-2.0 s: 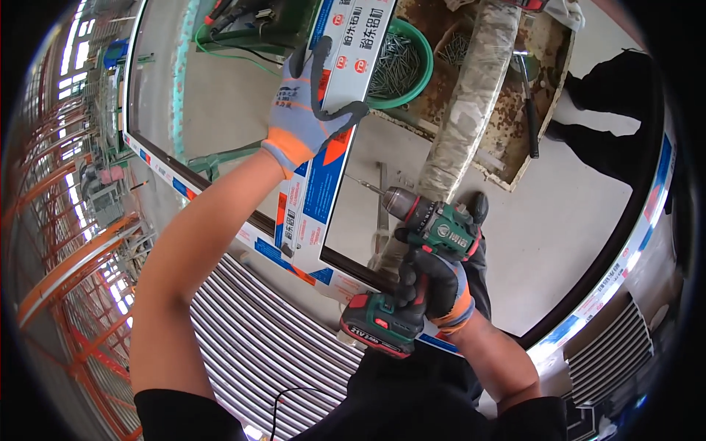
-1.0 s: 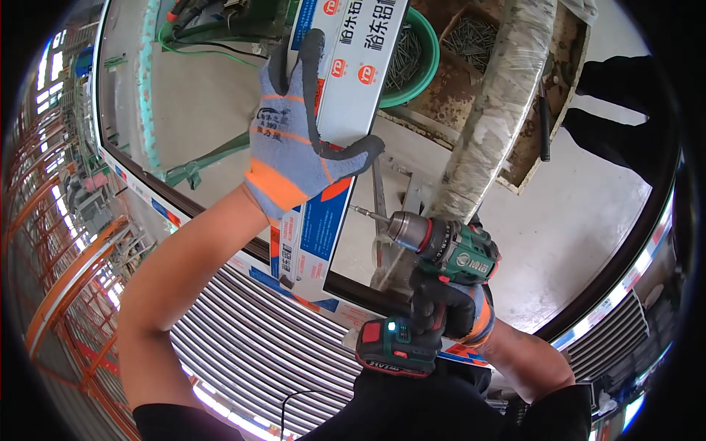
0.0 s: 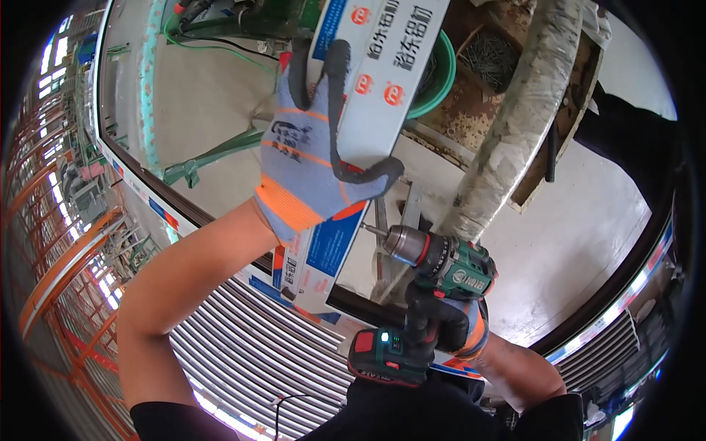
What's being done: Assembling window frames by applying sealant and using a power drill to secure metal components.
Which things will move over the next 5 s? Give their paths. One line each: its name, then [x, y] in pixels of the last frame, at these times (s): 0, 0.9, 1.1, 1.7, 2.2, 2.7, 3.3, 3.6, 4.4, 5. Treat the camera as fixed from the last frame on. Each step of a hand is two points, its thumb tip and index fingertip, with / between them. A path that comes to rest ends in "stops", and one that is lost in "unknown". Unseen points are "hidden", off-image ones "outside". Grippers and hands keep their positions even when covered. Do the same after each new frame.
green and red cordless drill: [437, 282] [425, 290] [418, 292] [438, 324] [389, 339] [404, 328] [397, 325] [397, 303] [428, 286] [453, 310]
left hand: [378, 161]/[345, 43] [377, 157]/[340, 45] [370, 153]/[341, 45] [354, 144]/[340, 53] [341, 158]/[338, 66] unknown
right hand: [416, 312]/[418, 305] [406, 301]/[393, 284] [401, 306]/[386, 292] [424, 341]/[404, 323] [368, 364]/[351, 360] [397, 346]/[387, 327] [383, 345]/[383, 319] [380, 329]/[374, 305] [407, 300]/[399, 294] [439, 320]/[424, 290]

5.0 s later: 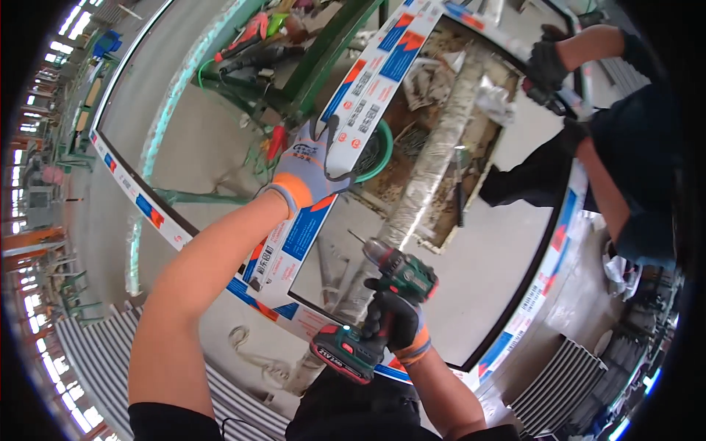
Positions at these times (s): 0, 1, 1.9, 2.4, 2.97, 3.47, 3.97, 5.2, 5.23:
green and red cordless drill: [395, 292] [408, 337] [433, 325] [428, 324] [418, 337] stops
left hand: [344, 176]/[332, 115] [317, 236]/[318, 196] [331, 243]/[331, 199] [350, 209]/[362, 171] [379, 138]/[393, 97] [373, 137]/[393, 101] stops
right hand: [386, 297]/[371, 284] [398, 337]/[419, 316] [417, 320]/[441, 313] [414, 323]/[439, 314] [404, 337]/[431, 320] [398, 336]/[427, 319] [398, 337]/[427, 319] unknown

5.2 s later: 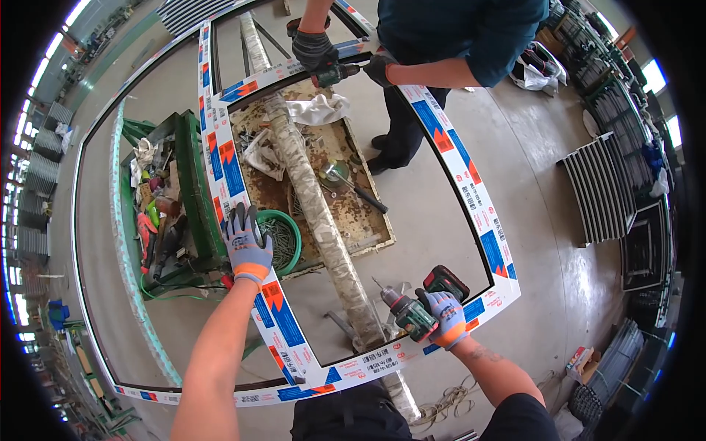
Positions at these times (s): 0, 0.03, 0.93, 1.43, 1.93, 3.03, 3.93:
green and red cordless drill: [423, 310] [423, 310] [388, 241] [375, 222] stops

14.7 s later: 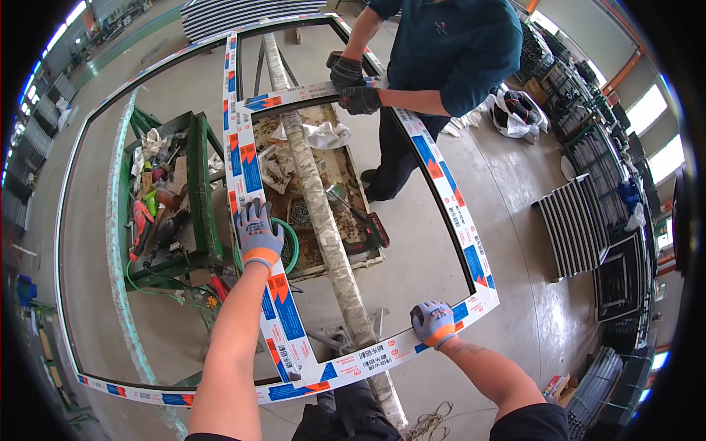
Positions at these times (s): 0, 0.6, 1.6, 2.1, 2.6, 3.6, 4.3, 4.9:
left hand: [276, 225]/[262, 202] [276, 225]/[262, 202] [277, 225]/[264, 202] [277, 224]/[265, 202] [277, 225]/[264, 202] [277, 224]/[262, 202] [281, 222]/[266, 199] [236, 254]/[225, 243]
right hand: [414, 317]/[418, 314] [415, 317]/[418, 314] [415, 317]/[419, 314] [416, 317]/[420, 314] [416, 317]/[419, 314] [416, 317]/[418, 314] [420, 315]/[421, 314] [426, 301]/[428, 302]

